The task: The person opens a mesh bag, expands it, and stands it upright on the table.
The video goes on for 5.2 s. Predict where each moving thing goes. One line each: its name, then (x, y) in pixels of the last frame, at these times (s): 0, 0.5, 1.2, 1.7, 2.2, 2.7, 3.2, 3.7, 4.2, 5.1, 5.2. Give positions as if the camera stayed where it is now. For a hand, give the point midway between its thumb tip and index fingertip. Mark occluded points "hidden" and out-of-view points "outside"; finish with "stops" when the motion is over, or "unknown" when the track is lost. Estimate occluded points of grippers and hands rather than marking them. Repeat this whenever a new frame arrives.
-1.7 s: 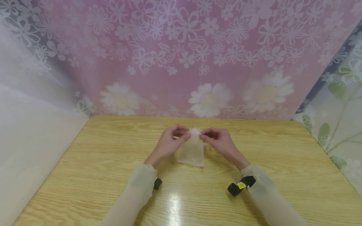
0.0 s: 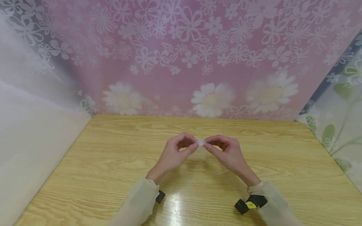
left hand: (202, 144) (202, 146) (200, 146) (200, 146) (199, 146) (199, 147) (198, 147) (198, 148) stops

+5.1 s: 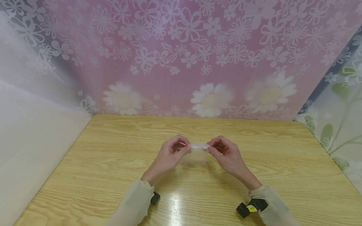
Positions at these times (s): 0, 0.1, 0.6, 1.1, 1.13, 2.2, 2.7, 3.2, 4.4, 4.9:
left hand: (194, 147) (194, 146) (193, 144) (193, 144) (193, 144) (193, 145) (191, 144) (192, 142) stops

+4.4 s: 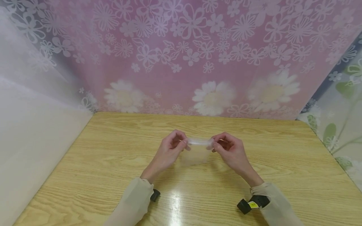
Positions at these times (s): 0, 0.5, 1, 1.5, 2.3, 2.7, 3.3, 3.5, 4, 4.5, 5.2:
small white mesh drawstring bag: (197, 153) (197, 155) (198, 157) (199, 168) (199, 177) (199, 175) (199, 175) (200, 176) (202, 173) (199, 165) (199, 160)
left hand: (191, 140) (191, 139) (195, 142) (198, 154) (195, 162) (193, 161) (193, 161) (193, 162) (195, 159) (192, 144) (191, 138)
right hand: (217, 143) (214, 140) (213, 142) (210, 151) (211, 160) (212, 159) (213, 159) (214, 161) (214, 156) (213, 147) (215, 142)

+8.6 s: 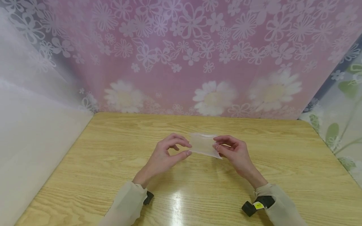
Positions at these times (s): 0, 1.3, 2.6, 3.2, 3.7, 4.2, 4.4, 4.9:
small white mesh drawstring bag: (204, 145) (203, 144) (204, 152) (203, 155) (202, 158) stops
left hand: (195, 151) (193, 142) (198, 143) (199, 144) (200, 145) (200, 144) (201, 146) (203, 146)
right hand: (219, 143) (223, 143) (220, 143) (218, 144) (216, 146) (214, 146) stops

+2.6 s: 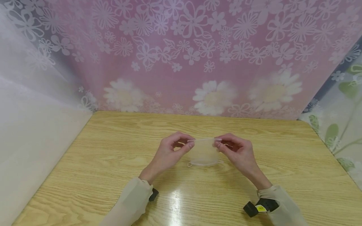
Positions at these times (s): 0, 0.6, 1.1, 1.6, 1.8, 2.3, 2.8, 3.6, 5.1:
small white mesh drawstring bag: (204, 152) (203, 155) (202, 158) (202, 158) (202, 158) (202, 159) (201, 155) (200, 150) (202, 141)
right hand: (220, 143) (218, 144) (216, 146) (214, 145) (213, 147) (212, 147) (211, 148) (213, 143) (210, 142)

